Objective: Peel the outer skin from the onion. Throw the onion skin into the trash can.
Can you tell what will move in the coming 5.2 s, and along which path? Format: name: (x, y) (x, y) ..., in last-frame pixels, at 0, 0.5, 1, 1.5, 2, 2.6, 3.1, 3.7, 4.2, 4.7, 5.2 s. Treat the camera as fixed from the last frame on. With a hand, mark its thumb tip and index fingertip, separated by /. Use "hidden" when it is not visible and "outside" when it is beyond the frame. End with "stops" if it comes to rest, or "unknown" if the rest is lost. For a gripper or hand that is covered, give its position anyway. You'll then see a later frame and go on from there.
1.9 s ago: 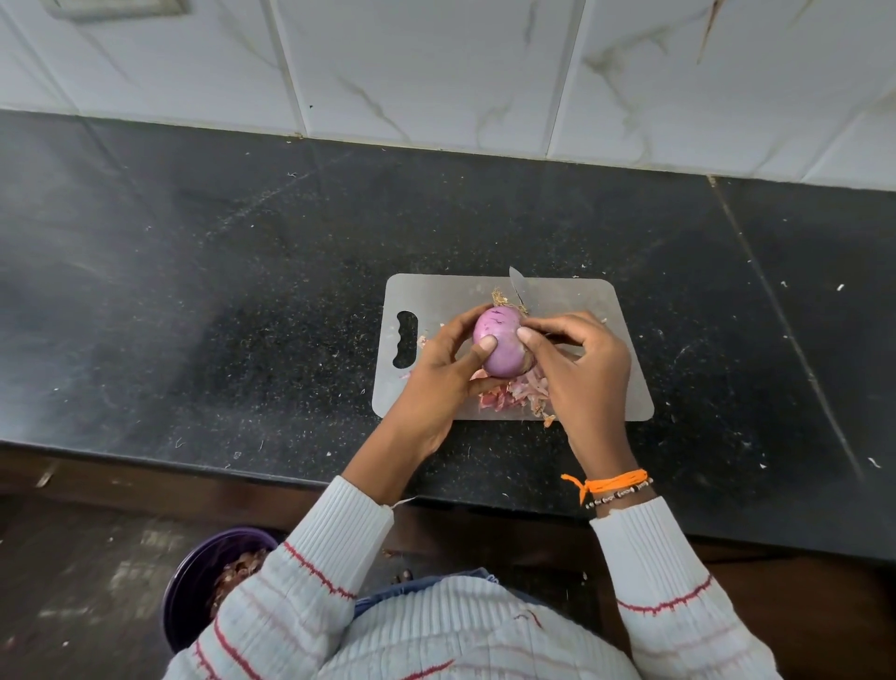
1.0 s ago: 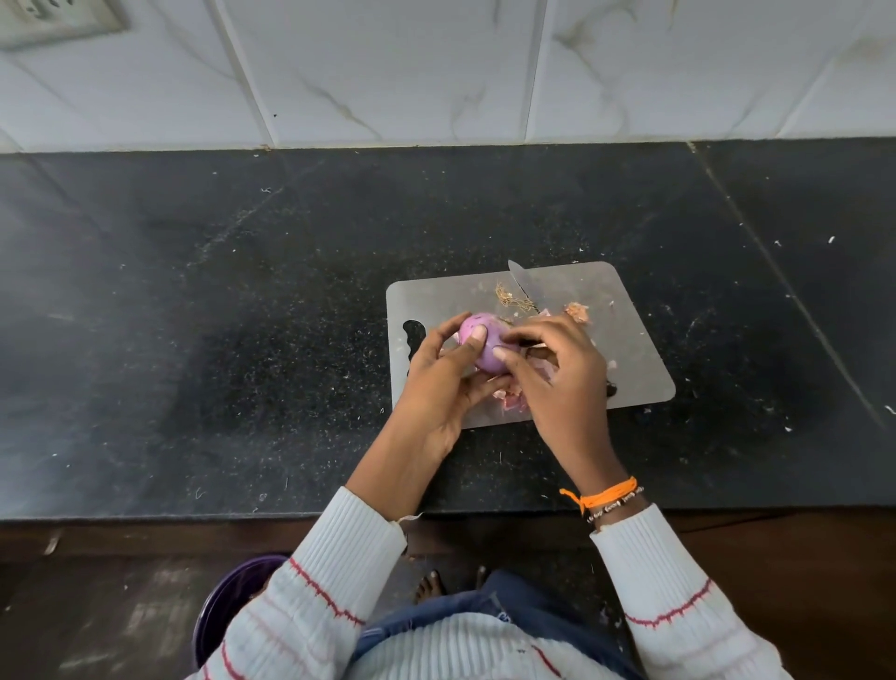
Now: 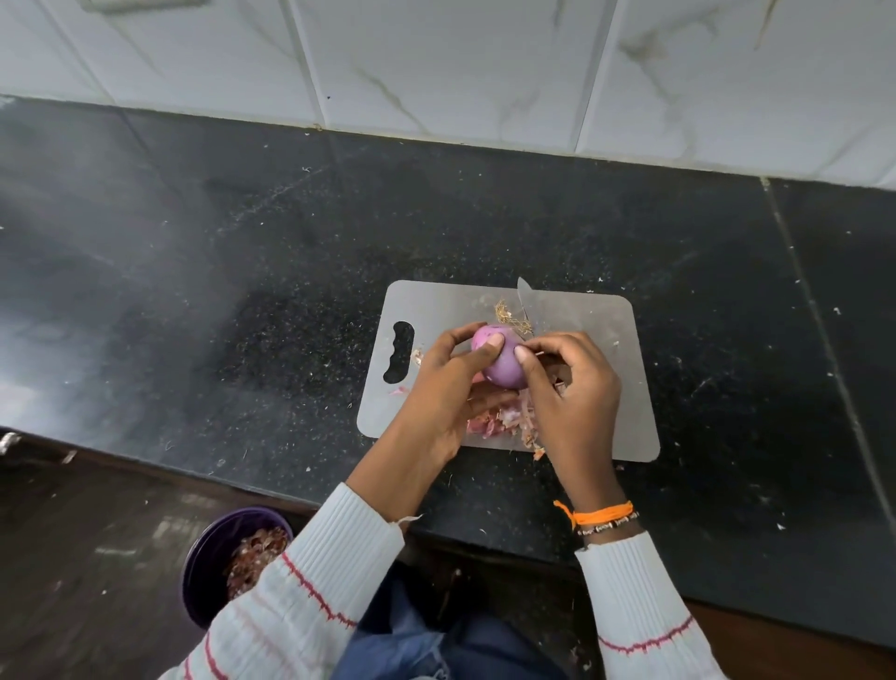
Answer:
purple onion: (500, 355) (497, 340) (508, 343) (512, 346) (538, 363) (544, 351) (555, 350) (577, 340) (588, 315) (589, 323) (589, 323)
black-handled knife: (529, 301) (529, 301) (529, 301) (529, 301) (529, 301) (529, 301) (529, 301) (529, 301) (529, 301) (529, 301) (542, 354)
bunch of onion skins: (507, 418) (507, 418) (507, 418) (507, 418) (507, 418) (507, 418) (507, 418) (507, 418) (507, 418) (507, 418) (523, 402)
left hand: (502, 343)/(497, 329) (473, 309)/(493, 337) (486, 303)/(505, 328) (484, 318)/(504, 359) (510, 345)/(530, 326) (520, 325)/(534, 333) (546, 381)/(544, 338) (519, 339)/(536, 346) (508, 334)/(533, 344) (501, 356)/(512, 345) (528, 451)/(506, 343)
right hand: (520, 345)/(523, 343) (531, 343)/(521, 317) (527, 325)/(527, 325) (507, 368)/(522, 316) (582, 352)/(552, 348) (527, 380)/(545, 319) (540, 383)/(568, 325) (600, 332)/(578, 327) (580, 338)/(606, 299) (566, 408)/(580, 379) (555, 408)/(563, 389)

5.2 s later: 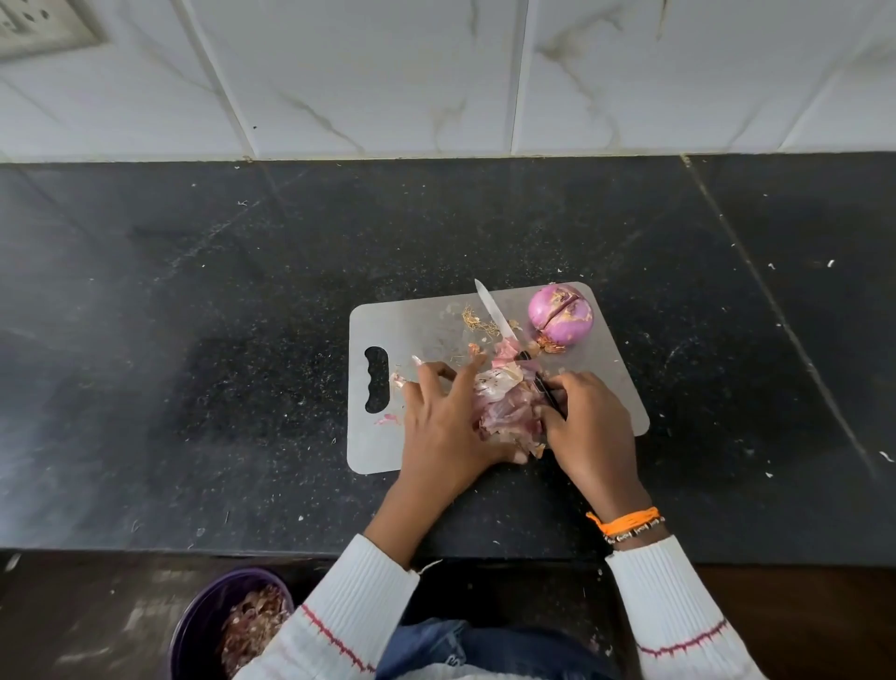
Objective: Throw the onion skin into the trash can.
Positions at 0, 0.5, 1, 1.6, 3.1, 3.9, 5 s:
black-handled knife: (519, 352) (517, 355) (519, 358) (519, 358) (554, 332) (573, 366) (573, 366)
bunch of onion skins: (507, 402) (508, 395) (506, 395) (511, 387) (501, 383) (502, 404) (485, 379)
left hand: (525, 451)/(484, 347) (512, 423)/(491, 354) (496, 415)/(486, 353) (487, 409)/(497, 365) (493, 440)/(505, 375) (469, 431)/(475, 357) (461, 403)/(457, 337)
right hand: (542, 403)/(546, 382) (519, 402)/(535, 376) (560, 318)/(558, 268) (549, 345)/(546, 329) (543, 381)/(550, 359) (520, 452)/(518, 415) (494, 391)/(493, 325)

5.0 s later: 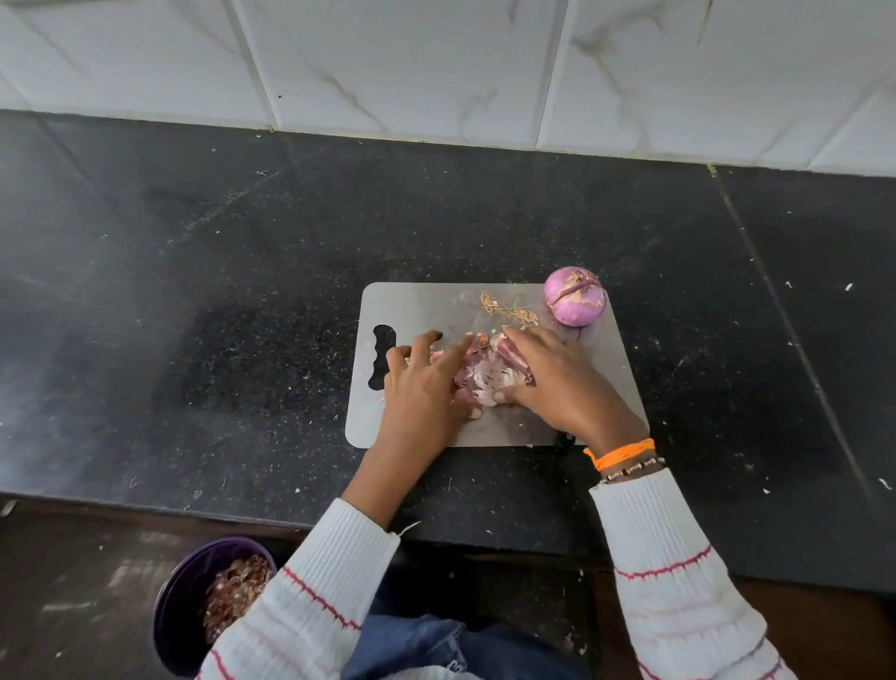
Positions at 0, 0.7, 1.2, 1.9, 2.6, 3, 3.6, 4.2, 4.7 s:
bunch of onion skins: (491, 370) (493, 367) (463, 344) (106, 431) outside (63, 641) (191, 614) (113, 635) hidden
left hand: (466, 392)/(467, 326) (462, 371)/(474, 357) (413, 356)/(414, 342) (94, 485)/(76, 473) outside (41, 675)/(36, 667) (175, 641)/(177, 625) (83, 650)/(88, 631) outside
right hand: (500, 383)/(504, 317) (512, 361)/(496, 344) (467, 337)/(471, 319) (109, 444)/(63, 439) outside (76, 645)/(57, 643) (198, 610)/(201, 601) (129, 597)/(111, 603) (7, 561)/outside

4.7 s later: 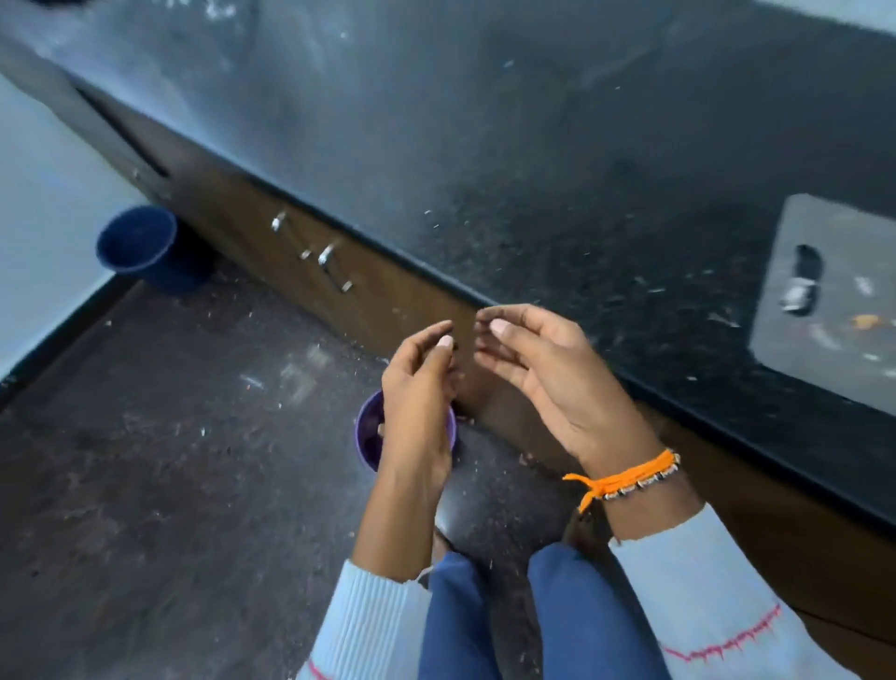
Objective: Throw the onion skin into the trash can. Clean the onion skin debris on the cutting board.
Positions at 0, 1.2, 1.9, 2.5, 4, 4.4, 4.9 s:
small clump of onion skin scraps: (868, 322) (868, 322) (868, 322) (868, 322) outside outside outside
left hand: (449, 343)/(459, 324) outside/(885, 293) outside outside outside/(865, 279) (862, 323)/(874, 268) (804, 299)/(811, 297)
right hand: (489, 327)/(477, 317) outside outside outside outside outside/(891, 270) outside

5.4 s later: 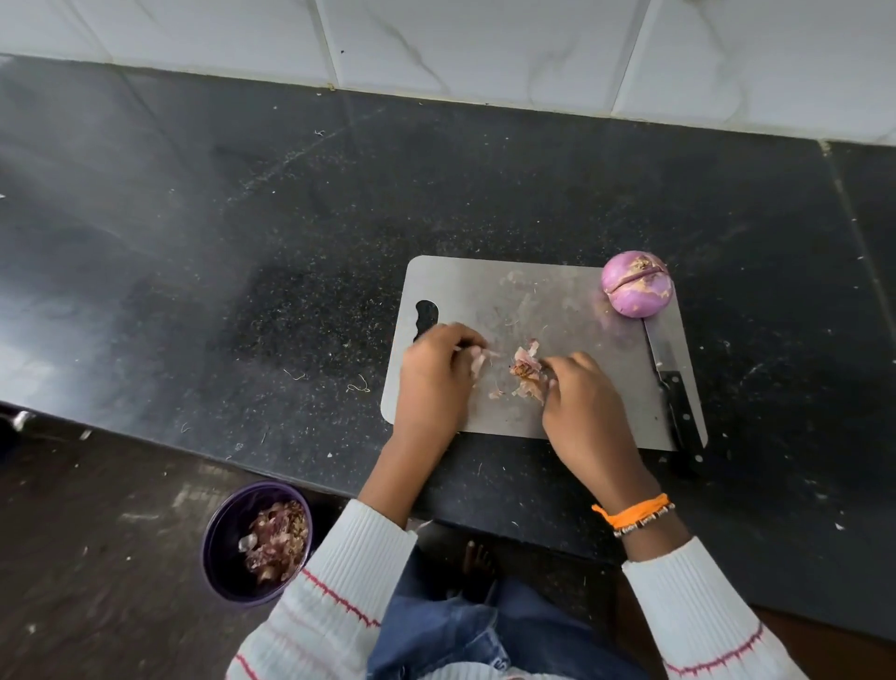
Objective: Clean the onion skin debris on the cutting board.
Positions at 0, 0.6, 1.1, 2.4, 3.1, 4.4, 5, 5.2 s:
small clump of onion skin scraps: (528, 370) (508, 379) (520, 372) (535, 365) (560, 379) (393, 383) (56, 569) (91, 568)
left hand: (462, 347)/(478, 345) (417, 382)/(417, 327) (480, 397)/(483, 341) (460, 382)/(485, 346) (519, 382)/(530, 365) (343, 390)/(351, 388) (50, 599)/(44, 602) (72, 604)/(65, 602)
right hand: (552, 381)/(538, 358) (488, 418)/(466, 384) (543, 409)/(554, 367) (550, 368)/(532, 361) (571, 398)/(564, 399) (390, 388)/(377, 379) (46, 578)/(33, 575) (85, 576)/(69, 574)

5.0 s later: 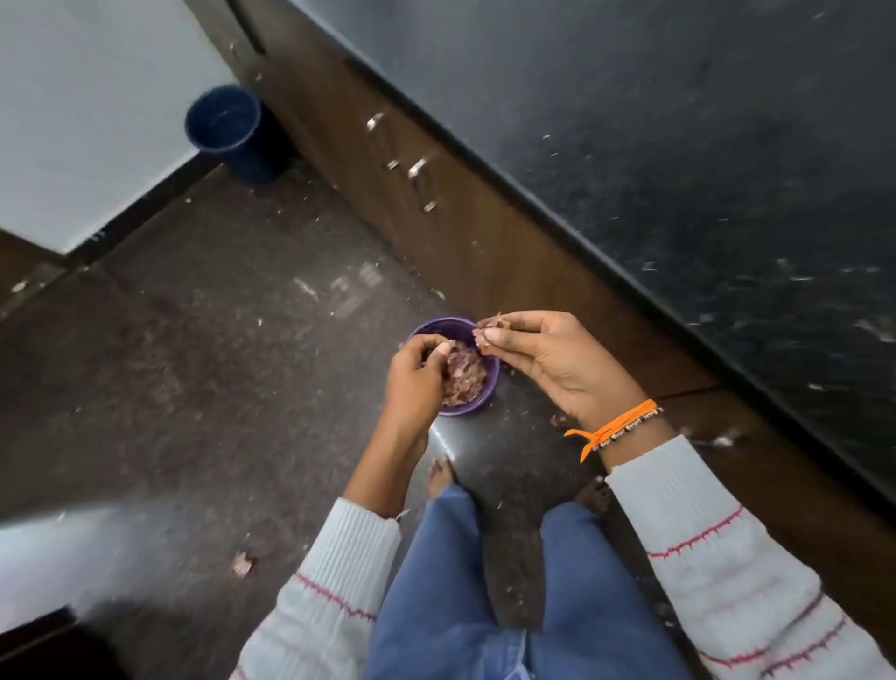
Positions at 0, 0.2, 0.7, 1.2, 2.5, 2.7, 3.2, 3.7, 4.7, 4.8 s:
small clump of onion skin scraps: (487, 332) (447, 335) (445, 362) (434, 355) hidden hidden hidden hidden hidden hidden
left hand: (444, 347)/(456, 351) (409, 351)/(415, 348) (418, 366)/(424, 362) (420, 366)/(424, 361) outside outside outside outside outside outside
right hand: (485, 336)/(477, 327) (441, 339)/(437, 331) (442, 362)/(442, 359) (451, 361)/(451, 360) outside outside outside outside outside outside

